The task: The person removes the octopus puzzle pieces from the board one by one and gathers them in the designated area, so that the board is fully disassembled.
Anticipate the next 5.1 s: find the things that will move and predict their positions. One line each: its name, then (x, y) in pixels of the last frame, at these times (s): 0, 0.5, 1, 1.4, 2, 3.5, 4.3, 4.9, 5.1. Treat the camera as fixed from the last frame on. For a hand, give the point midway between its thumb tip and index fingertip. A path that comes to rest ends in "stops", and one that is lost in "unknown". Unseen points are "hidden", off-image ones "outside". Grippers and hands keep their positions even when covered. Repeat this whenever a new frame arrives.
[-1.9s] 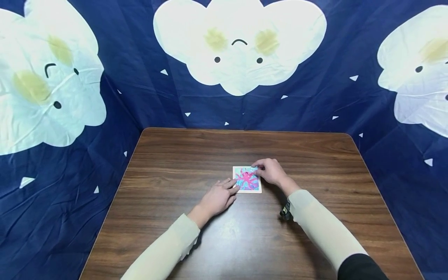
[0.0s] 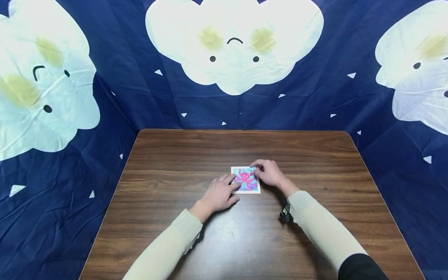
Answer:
blue corner puzzle piece with pink tentacle tip: (252, 170) (262, 168) (277, 168) (275, 168) (293, 169) hidden (295, 171) stops
right hand: (246, 170) (258, 167) (273, 166) (271, 166) (289, 166) (263, 169) (242, 174) stops

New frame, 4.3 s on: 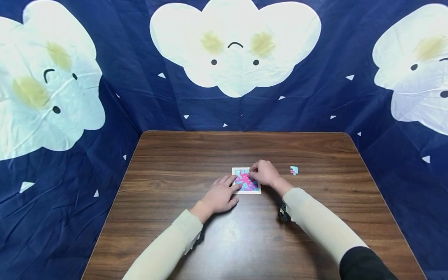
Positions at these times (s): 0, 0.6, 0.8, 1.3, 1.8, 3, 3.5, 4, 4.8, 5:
blue edge puzzle piece with octopus head: (246, 173) (246, 173) (246, 173) (245, 171) (249, 170) (280, 166) stops
right hand: (243, 174) (243, 174) (243, 173) (242, 171) (248, 169) (279, 165) (280, 166) (280, 165) (278, 167) (286, 167)

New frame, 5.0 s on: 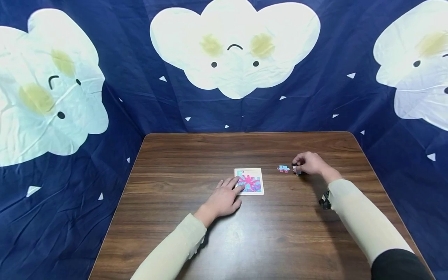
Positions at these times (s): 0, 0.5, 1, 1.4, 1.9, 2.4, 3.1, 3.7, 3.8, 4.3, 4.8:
light blue corner puzzle piece: (240, 173) (240, 173) (240, 173) (240, 173) (240, 173) (240, 173) (240, 173) (240, 174) (241, 174) (240, 173) (256, 168)
right hand: (289, 167) (292, 171) (283, 167) (254, 172) (238, 175) (236, 176) (237, 175) (237, 173) (237, 173) (237, 172) (252, 166)

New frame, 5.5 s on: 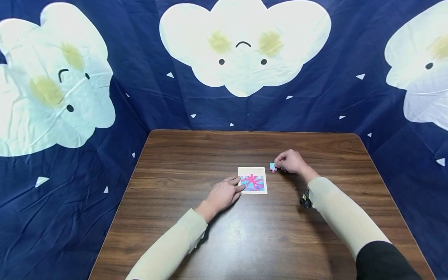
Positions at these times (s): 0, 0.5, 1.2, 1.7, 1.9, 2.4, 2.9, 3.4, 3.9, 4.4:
right hand: (270, 165) (269, 165) (268, 164) (256, 177) (253, 179) (252, 181) (252, 180) stops

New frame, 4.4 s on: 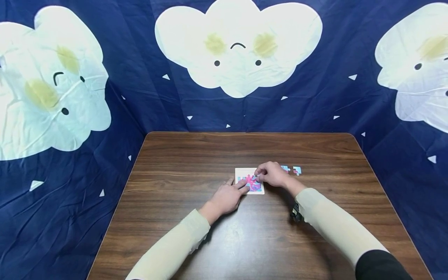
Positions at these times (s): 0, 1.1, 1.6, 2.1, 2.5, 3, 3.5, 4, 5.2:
pink and blue tentacle edge puzzle piece: (255, 178) (291, 182) (297, 181) stops
right hand: (251, 178) (289, 180) (297, 179) (297, 179) (297, 179) (288, 177) (258, 178) (243, 180) (244, 177)

